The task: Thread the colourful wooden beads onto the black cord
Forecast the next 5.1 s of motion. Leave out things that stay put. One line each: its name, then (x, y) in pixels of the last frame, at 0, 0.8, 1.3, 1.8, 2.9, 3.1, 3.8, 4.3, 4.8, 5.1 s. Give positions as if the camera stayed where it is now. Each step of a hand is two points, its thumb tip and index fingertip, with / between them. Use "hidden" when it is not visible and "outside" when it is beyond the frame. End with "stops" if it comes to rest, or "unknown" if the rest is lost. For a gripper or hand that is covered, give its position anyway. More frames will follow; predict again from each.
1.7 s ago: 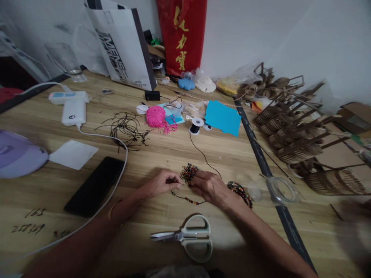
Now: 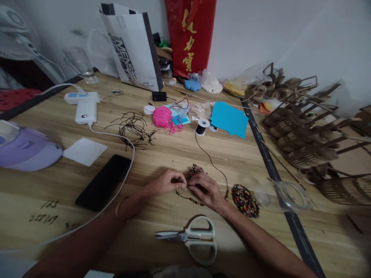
left hand: (187, 187)/(185, 189) (186, 186)/(185, 188) (186, 187)/(185, 188) (186, 187)/(185, 188) (183, 183)/(187, 184) (186, 188)/(188, 187) (187, 188)/(188, 188) (190, 190)/(190, 191) (194, 192)/(194, 193) (193, 190)/(194, 191)
right hand: (191, 188)/(189, 187) (190, 189)/(187, 187) (189, 189)/(187, 188) (189, 188)/(187, 188) (192, 188)/(187, 187) (191, 188)/(187, 187) (208, 187)/(206, 190) (204, 192)/(205, 194) (204, 191)/(204, 194) (203, 191)/(200, 193)

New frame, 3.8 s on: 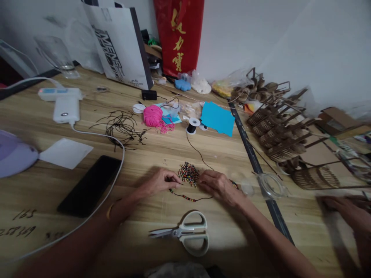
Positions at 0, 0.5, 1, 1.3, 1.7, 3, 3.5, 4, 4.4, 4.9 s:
left hand: (180, 186)/(181, 185) (183, 187)/(183, 188) (187, 189)/(187, 190) (186, 187)/(187, 188) stops
right hand: (200, 183)/(198, 186) (196, 188)/(197, 190) (196, 187)/(197, 190) (195, 187)/(193, 189) (193, 185)/(191, 186) (190, 185)/(188, 185) stops

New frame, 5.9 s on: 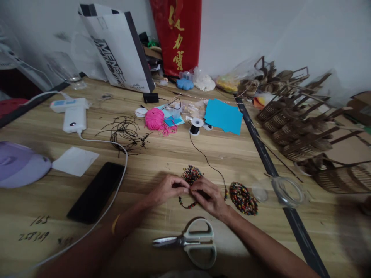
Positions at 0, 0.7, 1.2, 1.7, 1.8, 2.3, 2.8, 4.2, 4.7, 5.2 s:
right hand: (193, 193)/(189, 192) (193, 194)/(190, 194) (193, 194)/(191, 195) (192, 195)/(190, 195) (192, 195)/(190, 195) (193, 197)/(189, 195) (196, 193)/(192, 192) (198, 191)/(197, 194) (195, 193)/(195, 194) (195, 193)/(193, 194)

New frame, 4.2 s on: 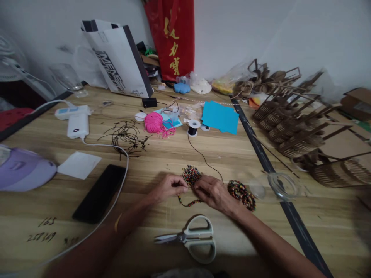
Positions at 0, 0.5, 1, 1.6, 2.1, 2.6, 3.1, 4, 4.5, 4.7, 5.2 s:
right hand: (197, 189)/(196, 192) (194, 191)/(193, 192) (193, 191)/(192, 192) (192, 192)/(192, 193) (191, 193)/(190, 194) (191, 193)/(190, 194) (191, 194)/(190, 195) (192, 194)/(189, 194) (205, 177)/(203, 179) (202, 182)/(200, 184) (200, 184)/(199, 186)

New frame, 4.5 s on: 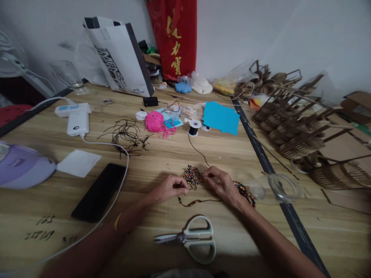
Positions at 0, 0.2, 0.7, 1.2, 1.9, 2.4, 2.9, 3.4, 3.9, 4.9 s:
right hand: (205, 177)/(204, 179) (202, 182)/(200, 184) (201, 184)/(199, 186) (195, 190)/(194, 191) (194, 192)/(192, 193) (193, 193)/(191, 193) (192, 194)/(190, 194) (192, 194)/(191, 194) (192, 195)/(190, 196) (203, 180)/(202, 182)

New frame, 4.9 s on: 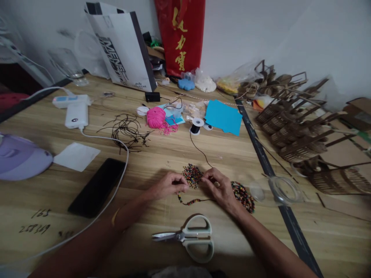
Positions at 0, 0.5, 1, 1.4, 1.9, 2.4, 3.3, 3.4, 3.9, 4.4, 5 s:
right hand: (204, 179)/(203, 181) (199, 188)/(197, 191) (196, 190)/(195, 191) (194, 189)/(192, 190) (193, 190)/(191, 190) stops

